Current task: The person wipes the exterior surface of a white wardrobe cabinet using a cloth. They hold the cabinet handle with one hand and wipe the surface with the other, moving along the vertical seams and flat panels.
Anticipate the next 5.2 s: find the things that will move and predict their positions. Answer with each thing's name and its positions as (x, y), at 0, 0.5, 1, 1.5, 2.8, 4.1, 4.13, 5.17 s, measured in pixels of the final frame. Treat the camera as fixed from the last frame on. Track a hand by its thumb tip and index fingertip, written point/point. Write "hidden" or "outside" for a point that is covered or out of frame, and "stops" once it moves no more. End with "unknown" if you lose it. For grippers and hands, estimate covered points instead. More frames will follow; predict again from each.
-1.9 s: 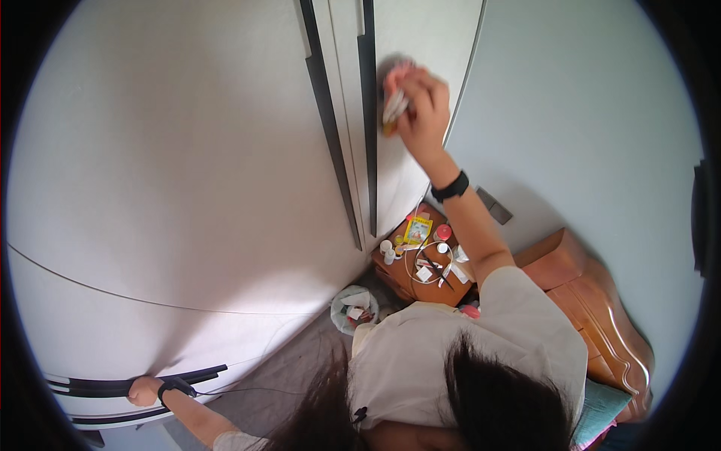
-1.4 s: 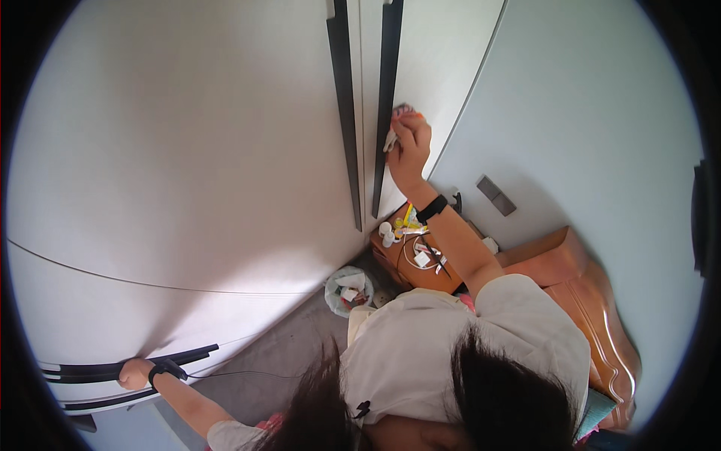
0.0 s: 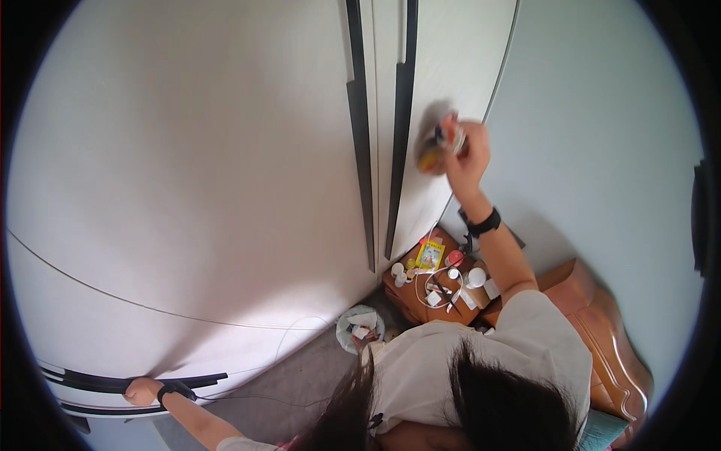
orange and white patterned cloth: (440, 143) (430, 29) (428, 104) (421, 175) (431, 84) (408, 220) (409, 217) (421, 179)
right hand: (448, 144)/(452, 127) (432, 33)/(426, 7) (423, 118)/(414, 101) (414, 188)/(407, 174) (432, 94)/(423, 71) (409, 225)/(404, 214) (412, 223)/(406, 212) (417, 190)/(414, 175)

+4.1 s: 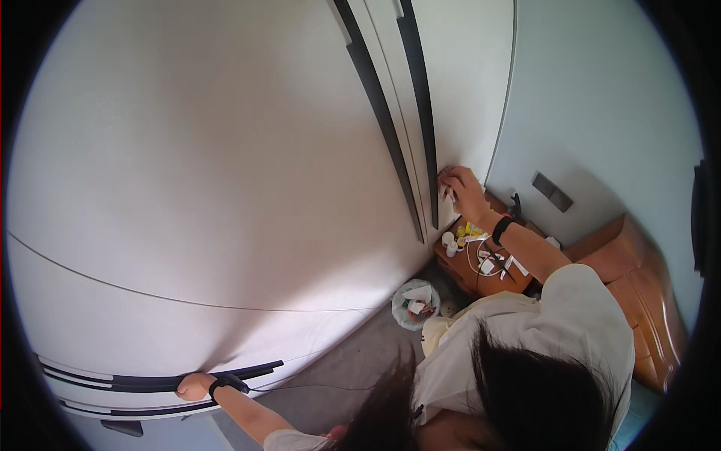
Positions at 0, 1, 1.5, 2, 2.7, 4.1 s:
orange and white patterned cloth: (448, 183) (452, 140) (452, 176) (414, 107) (361, 122) (366, 147)
right hand: (452, 188)/(444, 178) (450, 152)/(444, 137) (460, 179)/(446, 167) (382, 130)/(372, 110) (335, 149)/(313, 132) (356, 165)/(340, 139)

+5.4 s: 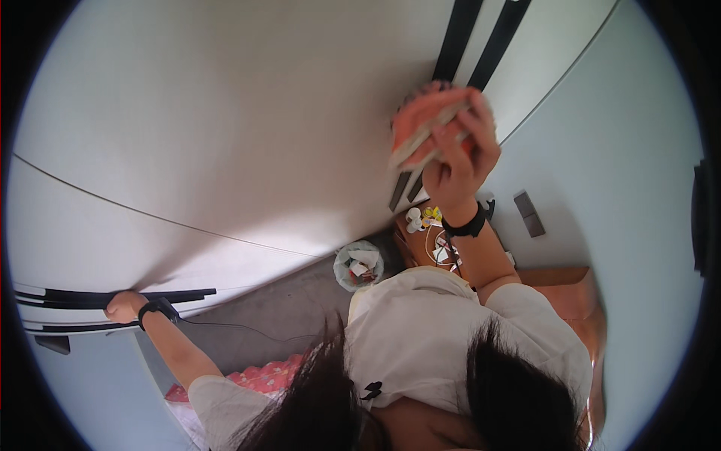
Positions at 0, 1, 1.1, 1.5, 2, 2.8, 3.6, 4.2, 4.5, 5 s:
orange and white patterned cloth: (437, 126) (400, 184) (400, 189) (396, 204) (394, 209) (424, 85) (391, 204) (395, 127) (377, 184) (399, 141)
right hand: (435, 134)/(431, 127) (400, 191)/(395, 177) (399, 198)/(393, 184) (396, 216)/(389, 206) (398, 215)/(392, 205) (424, 89)/(432, 64) (396, 202)/(393, 191) (396, 130)/(401, 118) (379, 191)/(376, 181) (405, 144)/(409, 130)

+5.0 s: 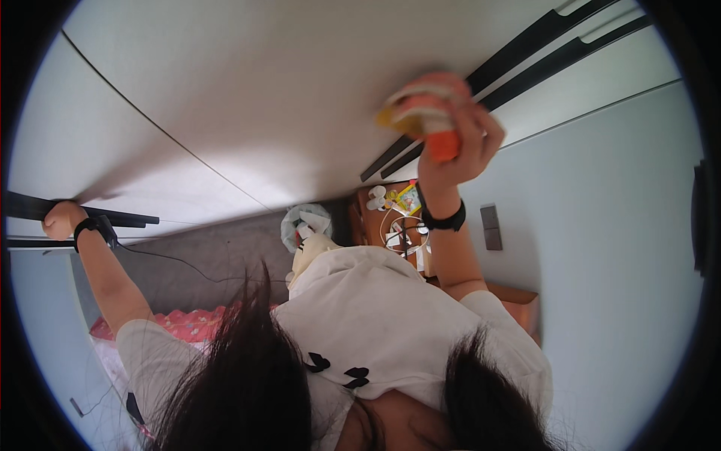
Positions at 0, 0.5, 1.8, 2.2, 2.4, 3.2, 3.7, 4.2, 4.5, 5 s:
orange and white patterned cloth: (428, 110) (361, 152) (378, 143) (377, 134) (360, 156) (387, 120) (350, 174) (505, 106) (489, 67) (422, 137)
right hand: (432, 115)/(445, 104) (365, 157)/(362, 143) (381, 153)/(381, 139) (382, 131)/(383, 127) (366, 158)/(362, 149) (387, 122)/(396, 107) (357, 180)/(352, 163) (499, 97)/(534, 90) (482, 68)/(503, 48) (414, 144)/(422, 121)

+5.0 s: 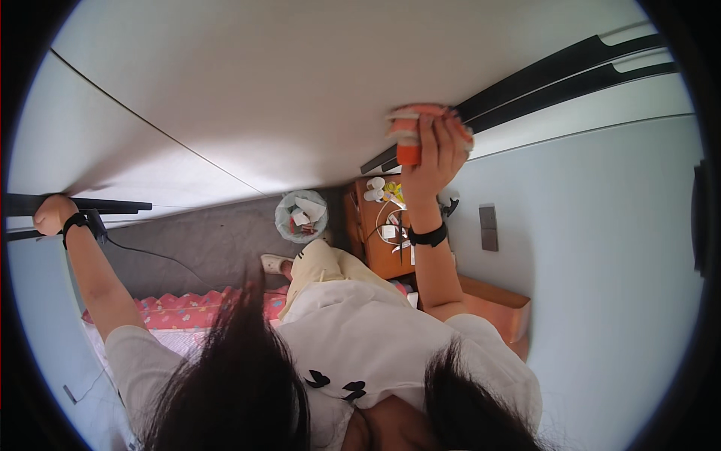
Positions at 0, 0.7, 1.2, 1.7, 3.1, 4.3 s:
orange and white patterned cloth: (422, 132) (386, 157) (387, 164) (535, 96) (439, 137) (524, 87)
left hand: (37, 219)/(43, 211) (38, 225)/(43, 216) (37, 214)/(41, 206) (42, 199)/(43, 195) (49, 187)/(49, 187) (47, 190)/(46, 189)
right hand: (414, 139)/(423, 115) (381, 162)/(382, 148) (380, 174)/(380, 156) (533, 110)/(551, 90) (440, 133)/(448, 124) (508, 87)/(520, 77)

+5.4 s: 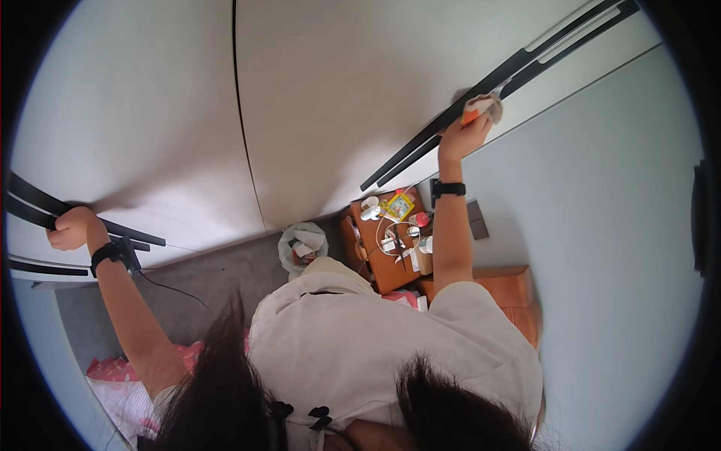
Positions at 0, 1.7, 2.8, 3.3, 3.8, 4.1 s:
orange and white patterned cloth: (481, 109) (464, 125) (435, 137) (526, 70) (443, 137) (520, 77)
left hand: (57, 222)/(53, 223) (57, 214)/(52, 217) stops
right hand: (465, 116)/(473, 109) (452, 126)/(462, 122) (425, 144)/(439, 131) (513, 73)/(527, 66) (438, 136)/(459, 122) (514, 75)/(528, 68)

